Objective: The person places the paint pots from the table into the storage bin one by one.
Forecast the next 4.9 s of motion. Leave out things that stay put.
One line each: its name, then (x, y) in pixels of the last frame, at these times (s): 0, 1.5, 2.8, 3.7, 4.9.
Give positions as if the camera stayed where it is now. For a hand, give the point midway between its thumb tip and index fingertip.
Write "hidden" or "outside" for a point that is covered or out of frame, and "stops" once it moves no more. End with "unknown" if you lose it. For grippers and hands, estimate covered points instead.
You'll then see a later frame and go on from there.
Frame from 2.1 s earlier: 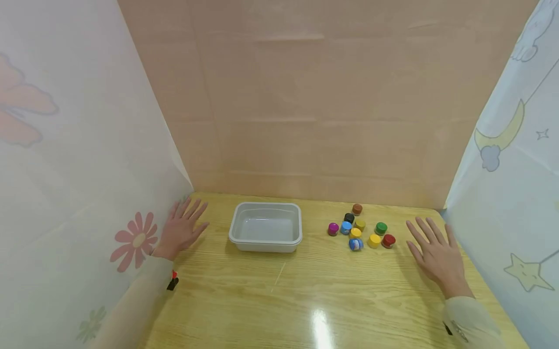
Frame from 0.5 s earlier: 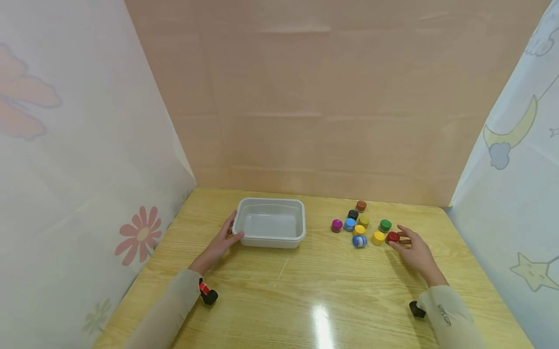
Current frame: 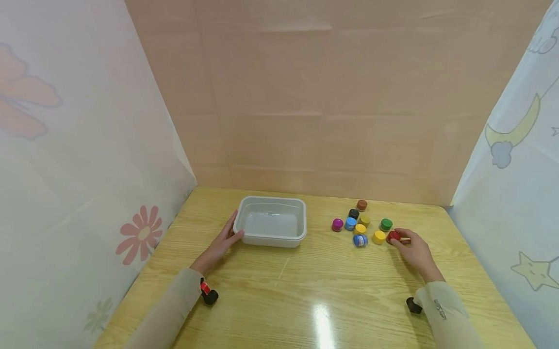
red paint pot: (394, 237) (394, 224) (374, 212) (345, 209) (291, 204)
right hand: (401, 236) (400, 223) (376, 212) (345, 206) (295, 201)

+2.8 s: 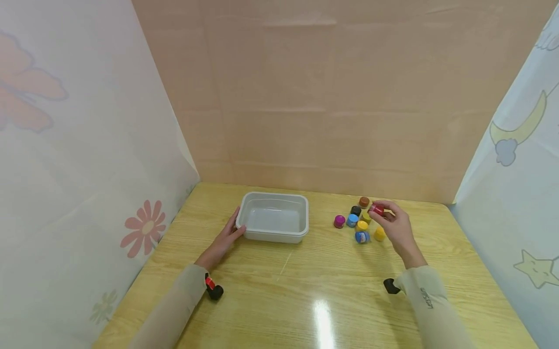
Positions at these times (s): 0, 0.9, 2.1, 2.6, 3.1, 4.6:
red paint pot: (376, 209) (347, 206) (294, 200) (279, 202) (269, 204) (265, 210)
right hand: (378, 209) (348, 203) (298, 197) (283, 201) (271, 206) (271, 208)

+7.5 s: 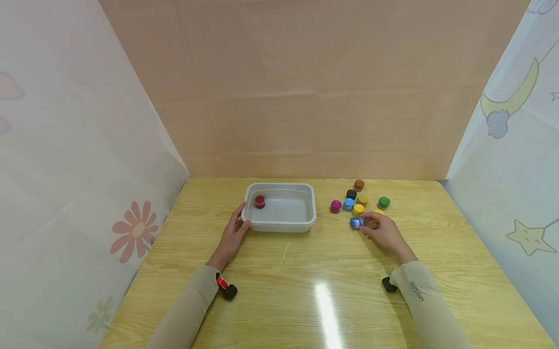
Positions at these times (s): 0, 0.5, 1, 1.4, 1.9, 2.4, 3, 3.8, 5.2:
dark blue paint pot: (357, 222) (357, 223) (351, 214) (341, 207) (321, 202) (293, 199) (271, 202) (263, 208) (259, 211)
right hand: (366, 224) (365, 225) (360, 216) (349, 208) (329, 202) (299, 199) (274, 203) (263, 210) (283, 200)

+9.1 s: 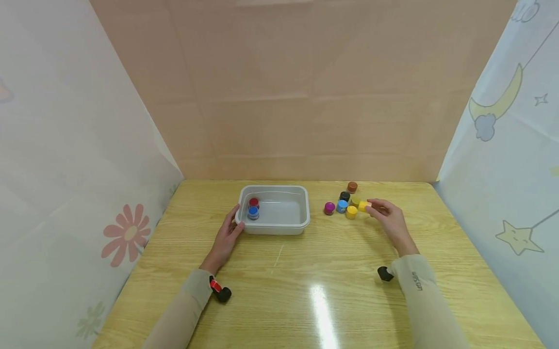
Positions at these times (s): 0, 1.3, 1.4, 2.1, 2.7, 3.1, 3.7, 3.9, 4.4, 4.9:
yellow paint pot: (364, 207) (326, 205) (323, 204) (296, 202) (284, 203) (274, 203) (261, 207) (256, 211) (252, 217) (253, 217)
right hand: (375, 204) (334, 203) (330, 203) (302, 201) (289, 201) (278, 201) (265, 206) (260, 210) (254, 218) (255, 219)

